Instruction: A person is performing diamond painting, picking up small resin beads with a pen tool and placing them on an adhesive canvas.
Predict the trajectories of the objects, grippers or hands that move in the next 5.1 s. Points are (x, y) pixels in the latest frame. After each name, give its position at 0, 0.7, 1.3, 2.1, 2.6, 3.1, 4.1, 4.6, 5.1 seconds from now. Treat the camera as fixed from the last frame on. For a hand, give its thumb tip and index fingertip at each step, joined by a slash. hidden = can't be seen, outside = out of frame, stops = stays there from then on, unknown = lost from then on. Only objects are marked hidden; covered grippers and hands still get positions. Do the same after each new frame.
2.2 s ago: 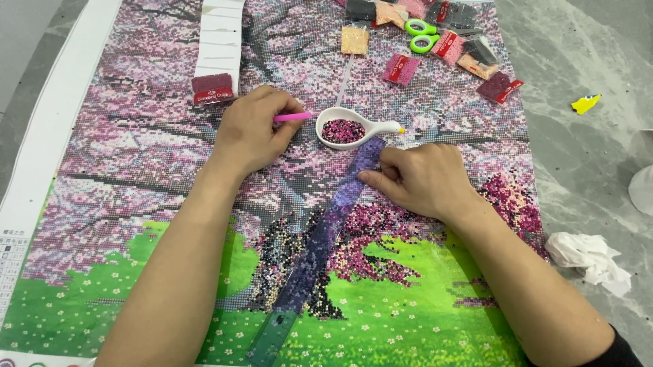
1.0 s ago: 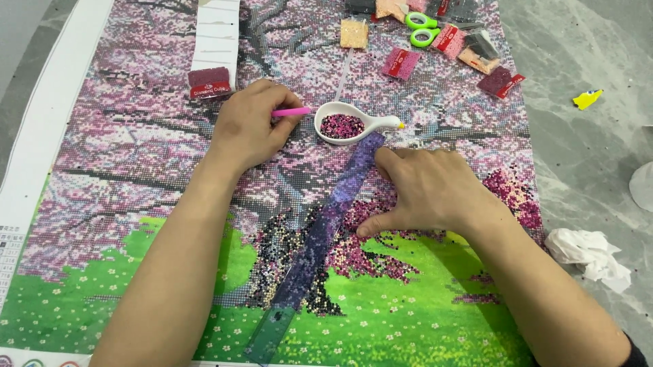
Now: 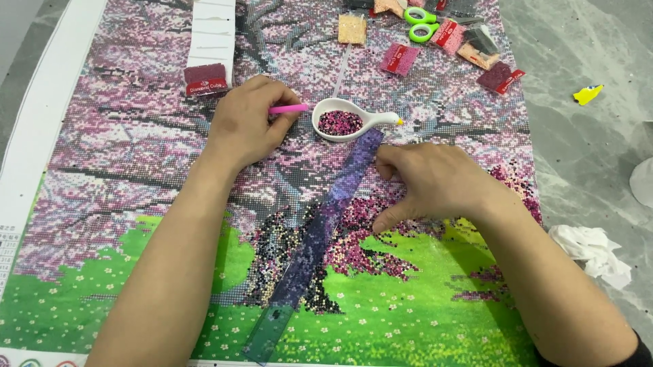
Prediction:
right hand: (371, 238)/(393, 184) (365, 193)/(393, 181) (367, 178)/(395, 179) (373, 171)/(390, 172) (371, 168)/(391, 163) (376, 161)/(392, 160) (383, 156)/(393, 162) (396, 170)/(381, 163) (402, 179)/(380, 172)

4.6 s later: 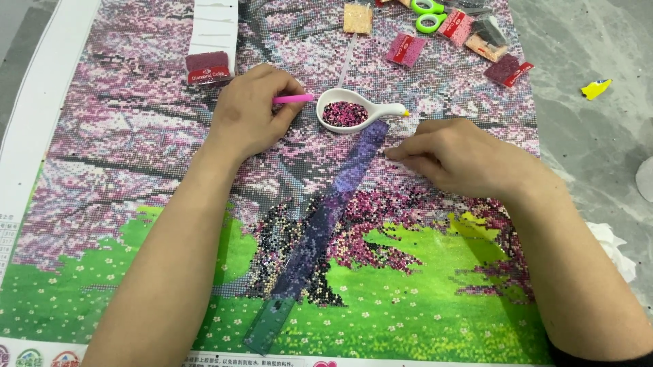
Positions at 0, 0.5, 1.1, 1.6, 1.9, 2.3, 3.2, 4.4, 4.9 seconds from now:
right hand: (401, 163)/(386, 156) (408, 172)/(385, 165) (413, 183)/(393, 159) (412, 190)/(396, 149) (412, 198)/(397, 159) (409, 198)/(391, 141) (417, 197)/(400, 158) (414, 186)/(408, 144) (422, 173)/(428, 170)

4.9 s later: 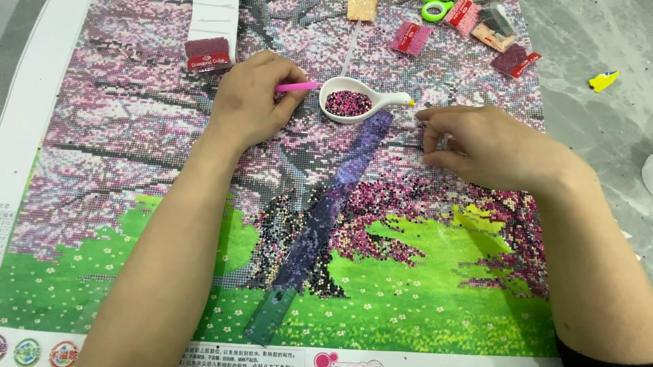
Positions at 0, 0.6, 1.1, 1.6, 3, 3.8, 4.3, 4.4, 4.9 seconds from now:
pink diamond painting pen: (290, 88) (289, 88) (290, 88) (290, 88) (289, 89) (289, 88) (290, 88) (290, 87) (325, 100)
left hand: (304, 90)/(302, 86) (305, 90)/(302, 87) (305, 90)/(302, 86) (305, 90)/(302, 87) (304, 91)/(302, 87) (305, 91)/(302, 89) (304, 90)/(302, 87) (305, 90)/(302, 87) (353, 125)/(342, 74)
right hand: (426, 164)/(433, 161) (433, 156)/(431, 159) stops

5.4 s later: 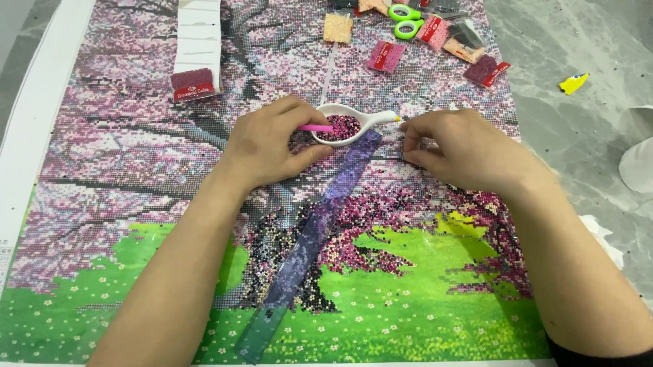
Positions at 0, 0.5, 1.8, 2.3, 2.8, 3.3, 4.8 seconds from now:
pink diamond painting pen: (308, 127) (312, 135) (255, 73) (371, 162) (359, 171) (360, 176) (338, 132)
white spoon-shaped bead dish: (342, 125) (347, 126) (278, 70) stops
left hand: (330, 150)/(325, 126) (331, 150)/(324, 137) (281, 97)/(255, 77) (387, 163)/(389, 142) (387, 169)/(389, 150) (381, 161)/(394, 151) (335, 126)/(348, 130)
right hand: (414, 155)/(411, 157) (389, 130)/(394, 125) (388, 129)/(387, 126) (373, 144)/(366, 139) (377, 137)/(370, 140) (378, 137)/(370, 141) (382, 143)/(374, 147)

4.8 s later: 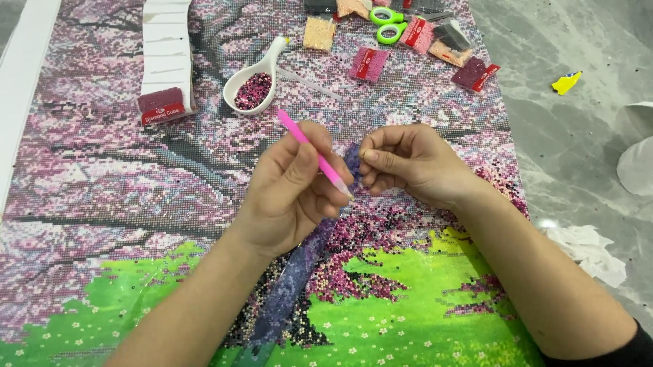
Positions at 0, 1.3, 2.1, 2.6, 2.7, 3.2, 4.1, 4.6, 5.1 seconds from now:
pink diamond painting pen: (315, 154) (324, 174) (324, 170) (329, 175) (330, 175) (322, 165) (339, 163) stops
crumpled white tissue: (586, 252) (586, 252) (586, 252) (586, 252) (586, 252) (586, 252) outside (562, 208) (566, 207)
left hand: (311, 148)/(326, 151) (357, 163)/(360, 163) (354, 161)/(358, 164) (360, 166)/(363, 167) (360, 166)/(362, 167) (351, 163)/(353, 163) (358, 179)/(358, 175) stops
right hand: (367, 158)/(358, 162) (365, 156)/(357, 163) (365, 158)/(356, 166) (363, 159)/(353, 168) (363, 158)/(353, 168) (384, 129)/(364, 141) (613, 211)/(622, 209) (508, 213)/(539, 220) (516, 210)/(555, 224)

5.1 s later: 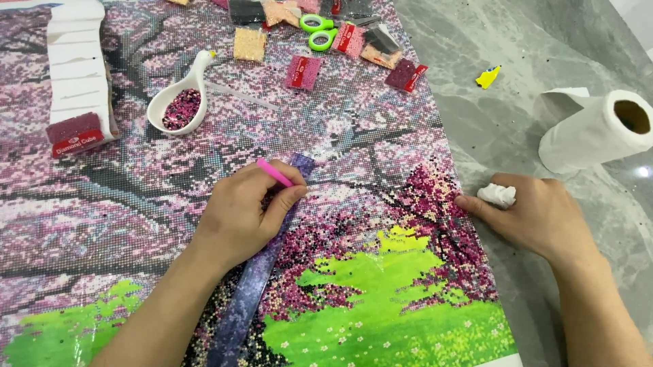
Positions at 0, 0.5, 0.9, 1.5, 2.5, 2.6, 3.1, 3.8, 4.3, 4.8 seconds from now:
crumpled white tissue: (497, 195) (478, 203) (491, 171) (370, 101) (310, 80) (304, 81) (271, 81) (279, 50) (291, 33) (297, 33)
green-handled scissors: (326, 32) (326, 32) (326, 32) (326, 32) (320, 24) (315, 20) (311, 18) outside outside (357, 2)
magenta bead packet: (303, 72) (303, 72) (303, 72) (303, 72) (280, 36) (278, 34) (252, 30) (264, 6) outside (268, 2)
dark maroon bead packet: (405, 75) (405, 75) (405, 75) (387, 57) (375, 54) stops
light pink bead packet with red label: (349, 40) (349, 40) (349, 40) (349, 40) (357, 28) (357, 27) (357, 27) (357, 27) (370, 20) (378, 23)
peach bead packet: (381, 56) (381, 56) (381, 56) (376, 44) (374, 34) stops
right hand: (456, 202)/(492, 211) (439, 219)/(479, 212) (467, 162)/(473, 164) (384, 112)/(362, 78) (318, 87)/(309, 52) (318, 89)/(302, 56) (280, 89)/(265, 58) (275, 56)/(285, 30) (287, 38)/(318, 10) (293, 38)/(316, 19)

